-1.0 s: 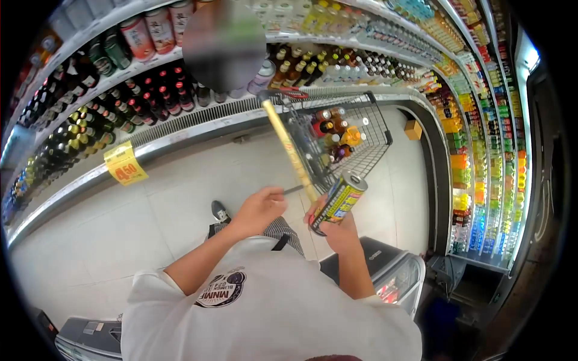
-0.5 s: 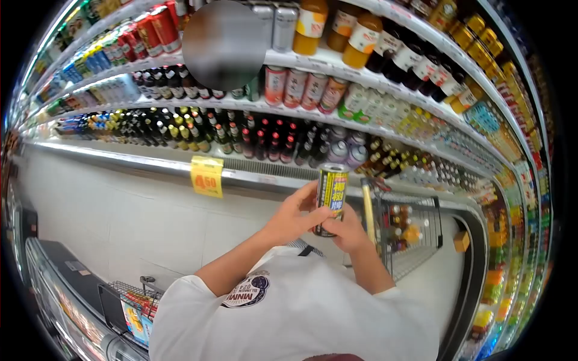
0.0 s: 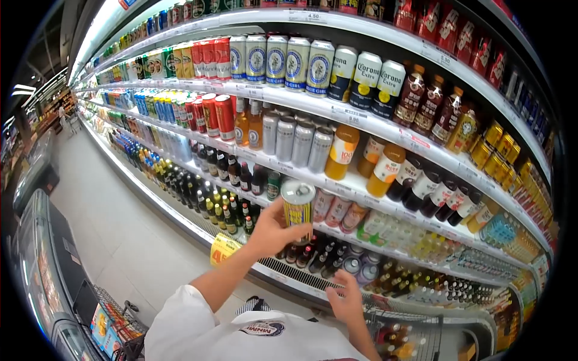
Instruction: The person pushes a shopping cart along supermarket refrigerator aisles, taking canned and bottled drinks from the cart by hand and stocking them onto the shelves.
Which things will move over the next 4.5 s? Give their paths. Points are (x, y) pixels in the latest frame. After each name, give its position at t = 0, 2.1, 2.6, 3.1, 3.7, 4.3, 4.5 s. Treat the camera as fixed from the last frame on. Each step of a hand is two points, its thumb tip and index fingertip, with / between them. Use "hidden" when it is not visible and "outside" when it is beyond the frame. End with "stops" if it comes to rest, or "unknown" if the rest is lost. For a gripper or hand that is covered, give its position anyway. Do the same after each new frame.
black and yellow coconut drink can: (298, 209) hidden hidden outside hidden hidden hidden

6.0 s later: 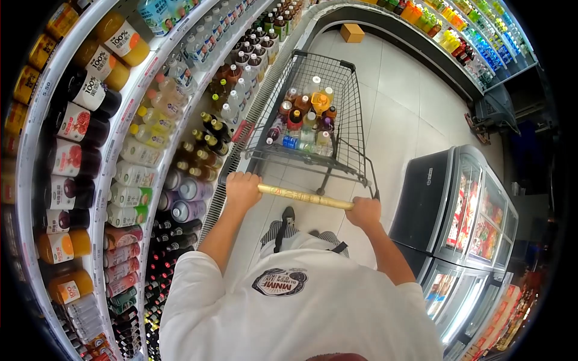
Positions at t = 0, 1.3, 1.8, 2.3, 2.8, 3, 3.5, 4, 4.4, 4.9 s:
wire shopping cart with yellow handle: (309, 122) (372, 61) (368, 41) (352, 21) (362, 14) (372, 11) (379, 11) (383, 10) (376, 14) (367, 9)
left hand: (259, 180)/(254, 185) (345, 112)/(336, 103) (347, 90)/(337, 89) (349, 62)/(342, 62) (357, 40)/(349, 40) (349, 31)/(344, 31) (349, 35)/(342, 39) (356, 28)/(351, 31) (347, 25)/(336, 19) (335, 25)/(323, 24)
right hand: (349, 209)/(355, 208) (381, 118)/(383, 117) (379, 102)/(382, 102) (380, 75)/(382, 77) (382, 62)/(382, 63) (382, 59)/(382, 59) (392, 54)/(391, 54) (397, 51)/(392, 46) (415, 56)/(404, 51) (399, 33)/(396, 36)

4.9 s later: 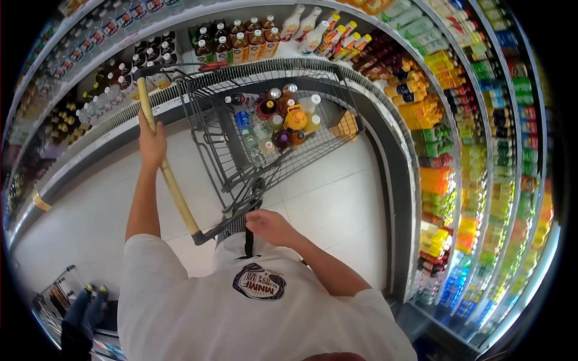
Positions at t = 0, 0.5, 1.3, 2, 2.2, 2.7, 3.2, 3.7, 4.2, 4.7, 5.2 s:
wire shopping cart with yellow handle: (257, 135) (257, 120) (258, 113) (262, 110) (263, 120) (263, 122) (259, 115) (258, 101) (264, 93) stops
gold and red energy drink bottle: (289, 94) (289, 94) (288, 93) (362, 33) (365, 37) outside outside hidden hidden hidden hidden
left hand: (159, 122)/(140, 111) (157, 115)/(151, 122) (152, 121)/(154, 137) (155, 116)/(154, 131) (157, 115)/(154, 129) (155, 116)/(152, 128) (151, 120)/(148, 131) stops
right hand: (249, 224)/(247, 218) (313, 122)/(312, 123) (285, 97)/(287, 87) (387, 31)/(369, 18) (386, 26)/(359, 19) outside unknown

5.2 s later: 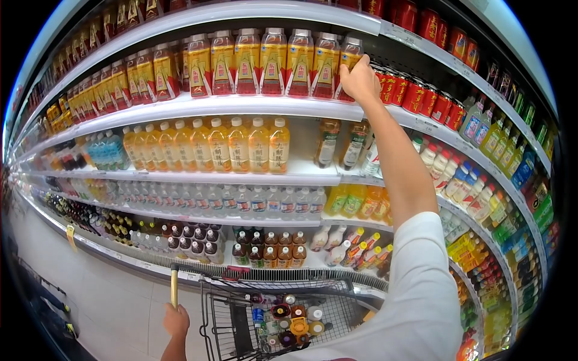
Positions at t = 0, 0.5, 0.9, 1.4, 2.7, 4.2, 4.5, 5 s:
wire shopping cart with yellow handle: (266, 318) (271, 317) (265, 318) (260, 325) (260, 341) (255, 330) stops
large white coconut milk bottle: (314, 313) (314, 313) (314, 313) (314, 313) (314, 312) (348, 325) (332, 334) (328, 341)
left hand: (179, 307)/(173, 309) (180, 308)/(173, 310) (182, 309)/(174, 309) (184, 310)/(173, 307) (175, 304)/(169, 311) (186, 309)/(172, 304) (285, 338)/(311, 334) (296, 353)/(320, 346)
right hand: (344, 67)/(363, 63) (325, 142)/(335, 128) (336, 353)/(345, 350) (336, 357)/(334, 359) (310, 319)/(313, 308) (379, 288)/(369, 295) (377, 282)/(360, 289) (355, 285)/(347, 293)

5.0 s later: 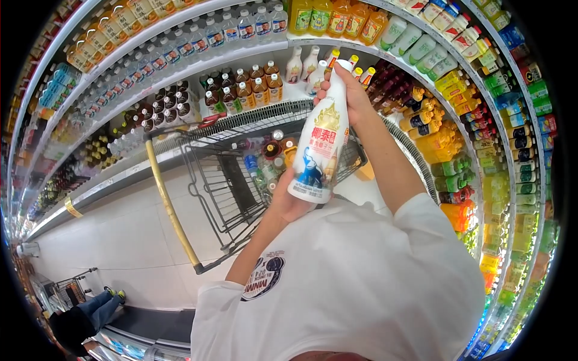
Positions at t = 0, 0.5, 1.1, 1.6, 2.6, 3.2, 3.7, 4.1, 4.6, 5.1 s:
wire shopping cart with yellow handle: (244, 176) (244, 176) (244, 176) (244, 176) (267, 170) (258, 176) (252, 189) (249, 185) (252, 183) (255, 181)
large white coconut milk bottle: (322, 140) (340, 175) (362, 232) (392, 278) (417, 244) (388, 128) (322, 94) (299, 80) (299, 78) (303, 83)
left hand: (288, 164)/(317, 156) (308, 194)/(327, 184) (332, 239)/(345, 238) (377, 286)/(382, 283) (331, 199)/(322, 192) (291, 209)/(290, 214) (249, 255)/(239, 249) (252, 246)/(243, 244) (264, 237)/(258, 231) (263, 231)/(258, 235)
right hand: (336, 65)/(329, 77) (362, 107)/(359, 112) (388, 191)/(386, 188) (416, 249)/(410, 250) (439, 220)/(439, 221) (402, 110)/(405, 105) (321, 81)/(321, 73) (297, 68)/(303, 56) (298, 65)/(302, 53) (305, 73)/(310, 59)

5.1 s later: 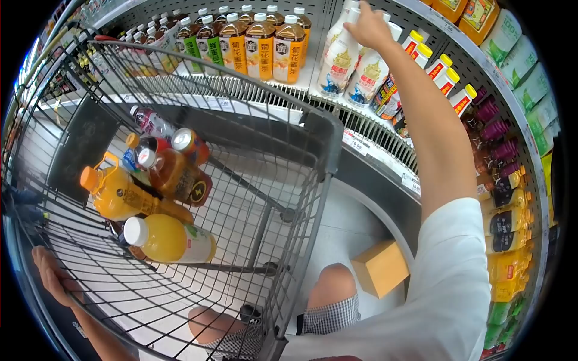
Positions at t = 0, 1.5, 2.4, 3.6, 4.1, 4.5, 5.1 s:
wire shopping cart with yellow handle: (170, 194) (78, 184) (60, 161) (17, 121) stops
left hand: (49, 267)/(55, 267) (49, 222)/(46, 226) (56, 221)/(50, 229) unknown
right hand: (349, 23)/(366, 4) (192, 207)/(207, 189) (187, 137)/(171, 130) unknown

